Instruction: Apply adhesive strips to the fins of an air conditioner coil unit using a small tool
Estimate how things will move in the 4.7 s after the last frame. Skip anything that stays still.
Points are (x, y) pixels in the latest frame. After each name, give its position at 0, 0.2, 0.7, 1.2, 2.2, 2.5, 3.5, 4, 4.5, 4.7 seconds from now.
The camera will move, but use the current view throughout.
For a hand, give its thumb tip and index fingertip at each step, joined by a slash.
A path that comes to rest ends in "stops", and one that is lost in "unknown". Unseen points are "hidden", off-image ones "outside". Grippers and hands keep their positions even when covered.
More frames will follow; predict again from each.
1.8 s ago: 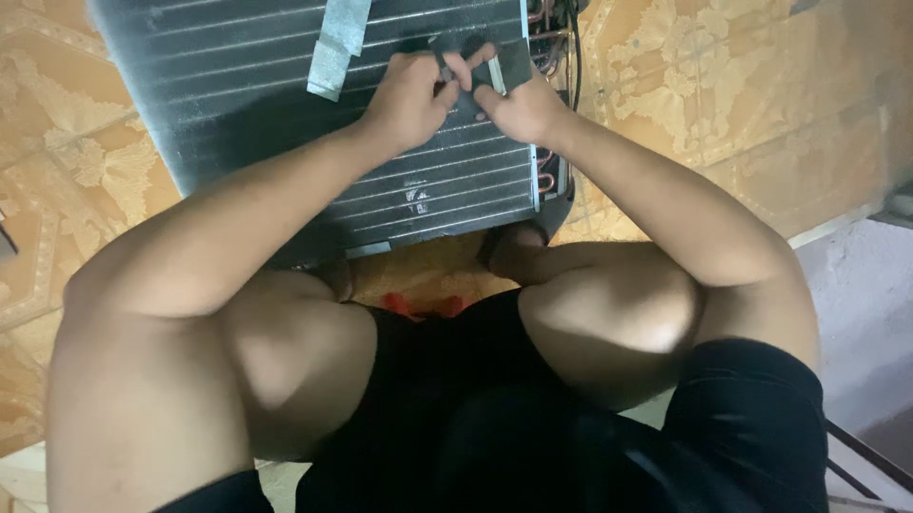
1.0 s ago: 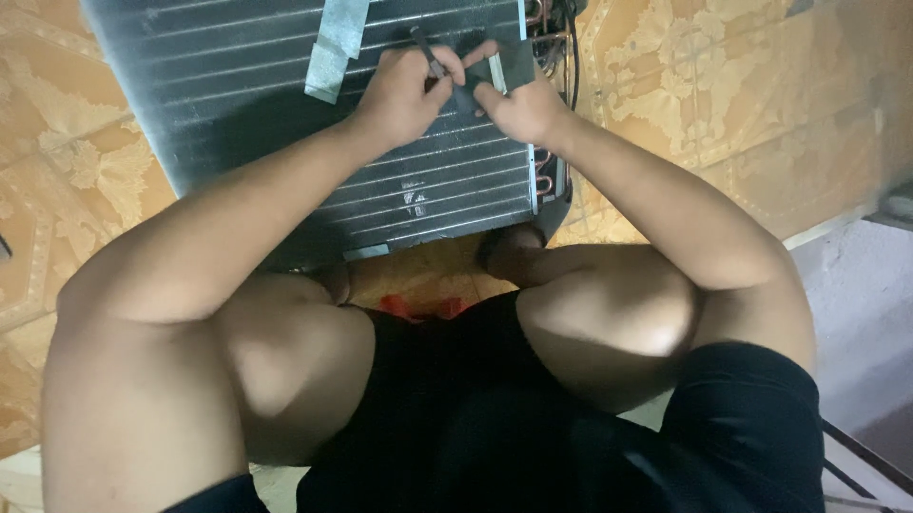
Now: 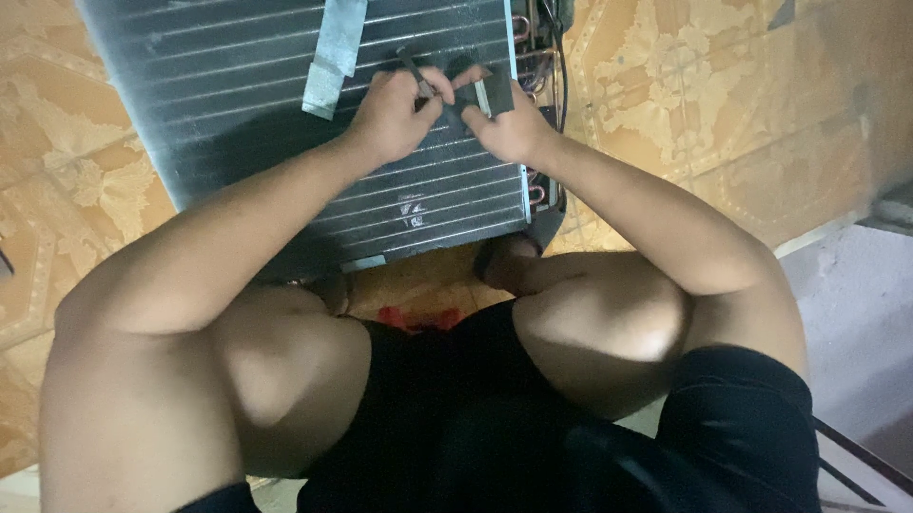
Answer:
thin metal tweezers: (421, 83) (419, 82) (421, 86) (421, 88) (402, 86) (400, 83) (403, 85) (410, 94) stops
left hand: (442, 97)/(452, 100) (439, 98)/(452, 103) (444, 102)/(454, 107) (446, 104)/(454, 107) (435, 110)/(447, 100) (431, 111)/(445, 105) (432, 109)/(448, 109) (437, 116)/(452, 116) (440, 112)/(453, 115) (438, 107)/(453, 113)
right hand: (469, 107)/(450, 90) (466, 108)/(451, 94) (471, 109)/(451, 94) (468, 107)/(452, 94) (472, 126)/(458, 94) (474, 124)/(457, 92) (473, 119)/(460, 94) (467, 131)/(455, 97) (468, 140)/(451, 97) (465, 141)/(452, 98)

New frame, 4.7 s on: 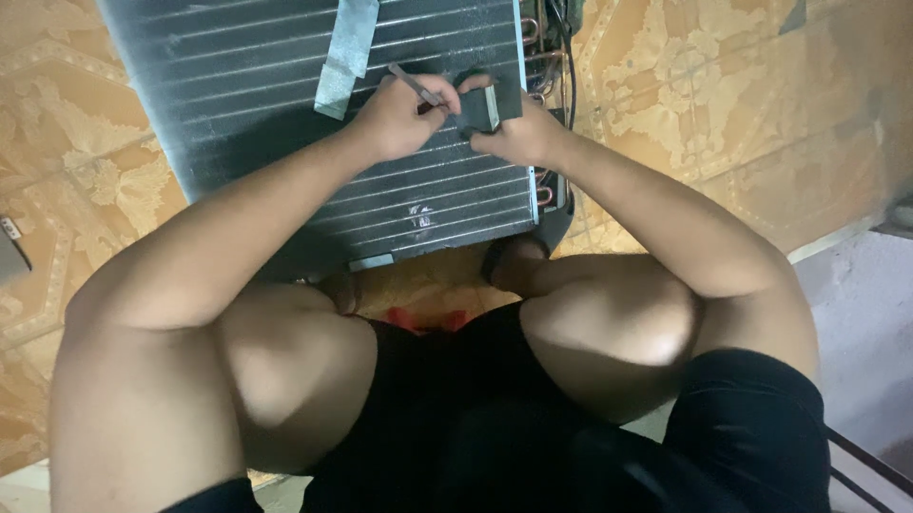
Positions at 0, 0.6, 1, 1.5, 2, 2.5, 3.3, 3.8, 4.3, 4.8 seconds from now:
right hand: (473, 141)/(460, 98) (472, 144)/(459, 97) (469, 138)/(454, 96) (471, 138)/(457, 94) (473, 118)/(459, 83) stops

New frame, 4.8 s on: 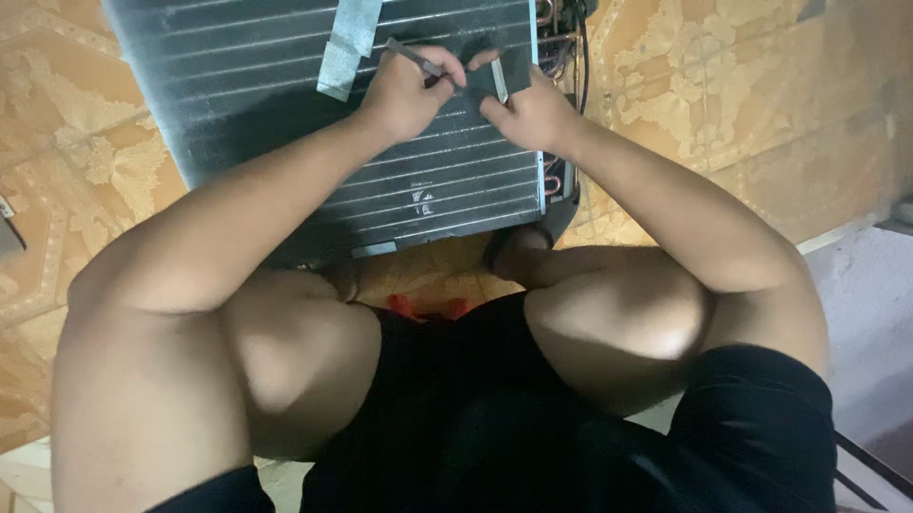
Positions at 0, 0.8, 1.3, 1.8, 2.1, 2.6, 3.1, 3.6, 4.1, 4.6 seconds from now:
left hand: (453, 78)/(464, 81) (451, 74)/(461, 80) (453, 75)/(461, 79) (450, 75)/(462, 81) (452, 72)/(459, 78) (455, 75)/(468, 79) (452, 58)/(462, 68) stops

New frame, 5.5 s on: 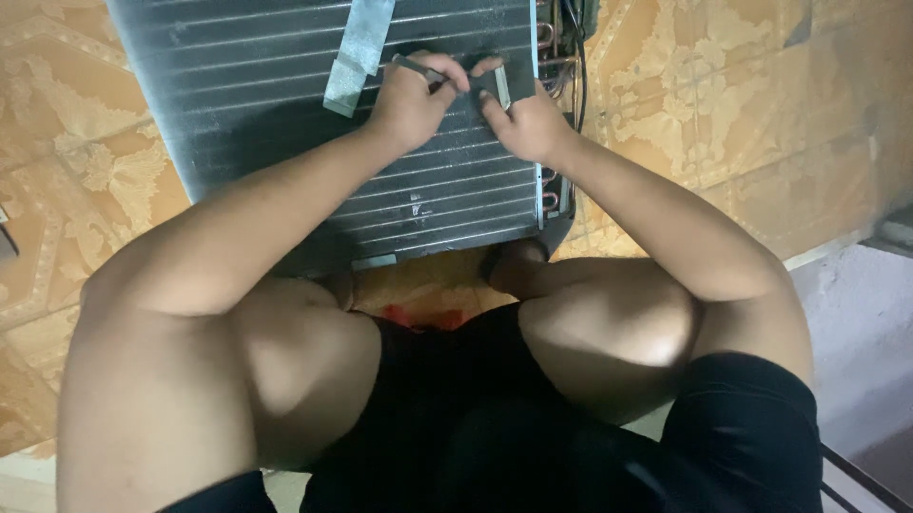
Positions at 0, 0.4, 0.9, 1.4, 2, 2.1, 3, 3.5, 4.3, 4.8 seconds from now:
thin metal tweezers: (428, 73) (428, 69) (421, 68) (420, 65) (420, 65) (421, 62) (419, 56) (420, 53) (417, 46) (421, 52)
dark gray adhesive foam strip: (504, 84) (505, 83) (499, 91) (501, 75) (499, 76) (499, 75) (502, 74) (502, 68) stops
left hand: (457, 83)/(467, 91) (458, 79)/(467, 88) (453, 79)/(463, 87) (456, 76)/(464, 82) (451, 77)/(462, 83) (453, 76)/(463, 82) (456, 72)/(462, 79) (452, 64)/(460, 72) stops
right hand: (485, 94)/(473, 75) (485, 92)/(471, 77) (482, 94)/(470, 78) (485, 84)/(472, 61) (485, 84)/(471, 64) (484, 83)/(472, 64) (486, 85)/(474, 62) (485, 75)/(474, 52) stops

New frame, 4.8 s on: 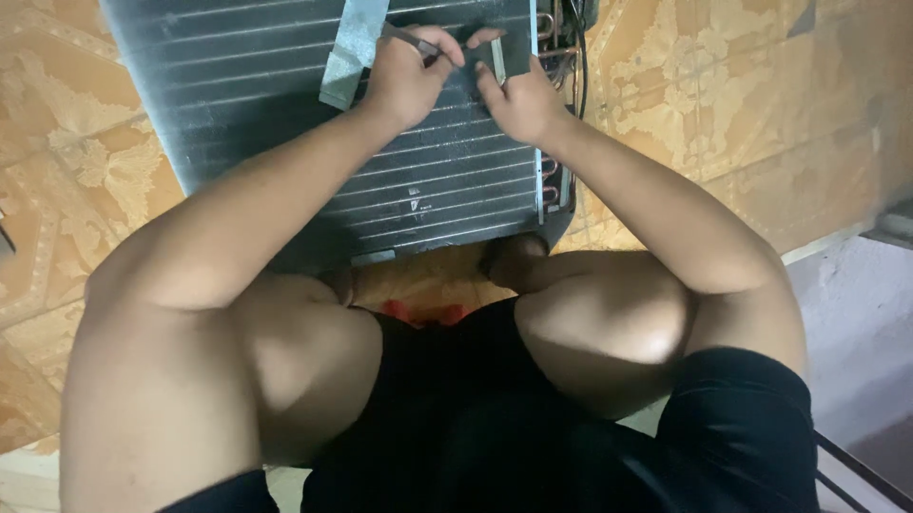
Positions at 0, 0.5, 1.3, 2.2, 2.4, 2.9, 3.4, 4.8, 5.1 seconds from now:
thin metal tweezers: (419, 44) (421, 45) (416, 65) (424, 70) (423, 70) (428, 69) (414, 64) (418, 61) (422, 62)
dark gray adhesive foam strip: (499, 58) (501, 57) (505, 81) (507, 81) (504, 85) (506, 81) stops
left hand: (454, 52)/(463, 63) (453, 57)/(464, 68) (452, 87)/(460, 93) (458, 92)/(467, 97) (457, 92)/(466, 99) (458, 91)/(470, 98) (453, 83)/(462, 86) stops
right hand: (483, 65)/(471, 44) (485, 64)/(470, 45) (490, 93)/(475, 69) stops

